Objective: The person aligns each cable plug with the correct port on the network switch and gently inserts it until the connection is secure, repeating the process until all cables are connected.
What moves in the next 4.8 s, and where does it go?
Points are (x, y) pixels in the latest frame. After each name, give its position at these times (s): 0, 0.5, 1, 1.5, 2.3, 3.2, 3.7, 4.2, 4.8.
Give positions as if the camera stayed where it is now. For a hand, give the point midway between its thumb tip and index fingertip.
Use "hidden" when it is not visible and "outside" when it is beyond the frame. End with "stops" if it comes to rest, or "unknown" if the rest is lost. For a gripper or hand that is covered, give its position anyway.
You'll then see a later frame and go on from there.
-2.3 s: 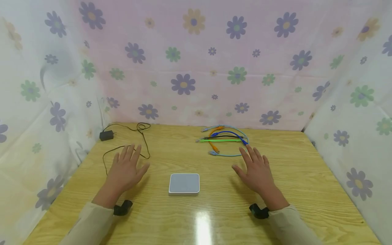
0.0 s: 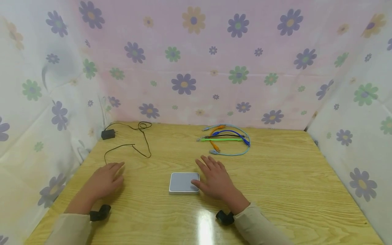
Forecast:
white network switch: (184, 182) (184, 182) (184, 182) (182, 183) (180, 181) (176, 178) stops
left hand: (120, 170) (113, 176) (109, 181) (112, 182) (127, 176) (141, 174) (146, 177) (149, 179) (152, 179)
right hand: (191, 171) (185, 177) (180, 181) (176, 183) (174, 181) (171, 178) stops

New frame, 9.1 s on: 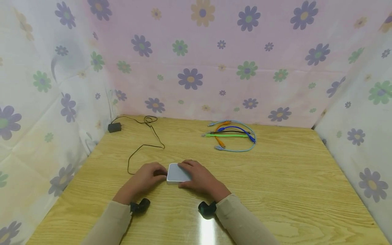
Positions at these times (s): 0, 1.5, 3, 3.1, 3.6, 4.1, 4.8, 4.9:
white network switch: (179, 174) (179, 172) (177, 167) (177, 167) (176, 165) (174, 164) (167, 162) (166, 162)
black power adapter cable: (165, 147) (164, 147) (171, 142) (172, 141) (178, 137) (176, 128) (173, 123) (173, 123)
left hand: (164, 176) (165, 172) (170, 165) (171, 165) (175, 168) (172, 164) (166, 162) (166, 162)
right hand: (174, 174) (173, 173) (177, 166) (177, 165) (174, 165) (172, 161) (168, 158) (167, 158)

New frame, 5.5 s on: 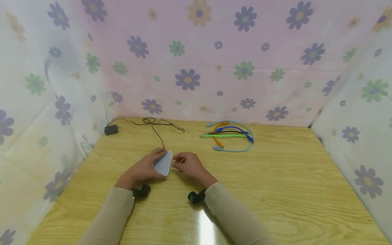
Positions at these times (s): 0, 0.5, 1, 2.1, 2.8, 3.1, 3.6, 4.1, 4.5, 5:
green ethernet cable: (225, 136) (225, 136) (225, 136) (227, 136) (226, 138) (226, 137) (226, 137) (225, 139) (225, 145) (212, 155)
right hand: (168, 161) (179, 155) (190, 146) (199, 137) (200, 138) (201, 138) (197, 136) (193, 136) (189, 140) (186, 150)

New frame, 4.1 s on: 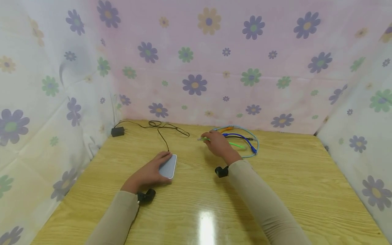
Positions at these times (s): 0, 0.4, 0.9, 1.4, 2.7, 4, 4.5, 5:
green ethernet cable: (231, 144) (231, 150) (217, 159) (223, 168) (215, 179) (213, 180) stops
right hand: (198, 140) (194, 144) (191, 153) (186, 164) (179, 175) (176, 176) stops

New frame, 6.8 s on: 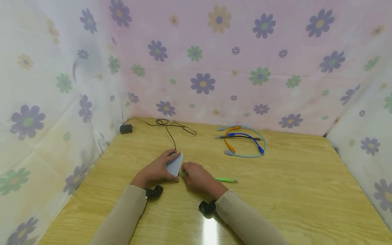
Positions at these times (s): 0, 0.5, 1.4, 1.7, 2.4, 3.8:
green ethernet cable: (216, 179) (221, 178) (208, 176) stops
right hand: (178, 175) (182, 175) (191, 171) (195, 163) (205, 147) (216, 137)

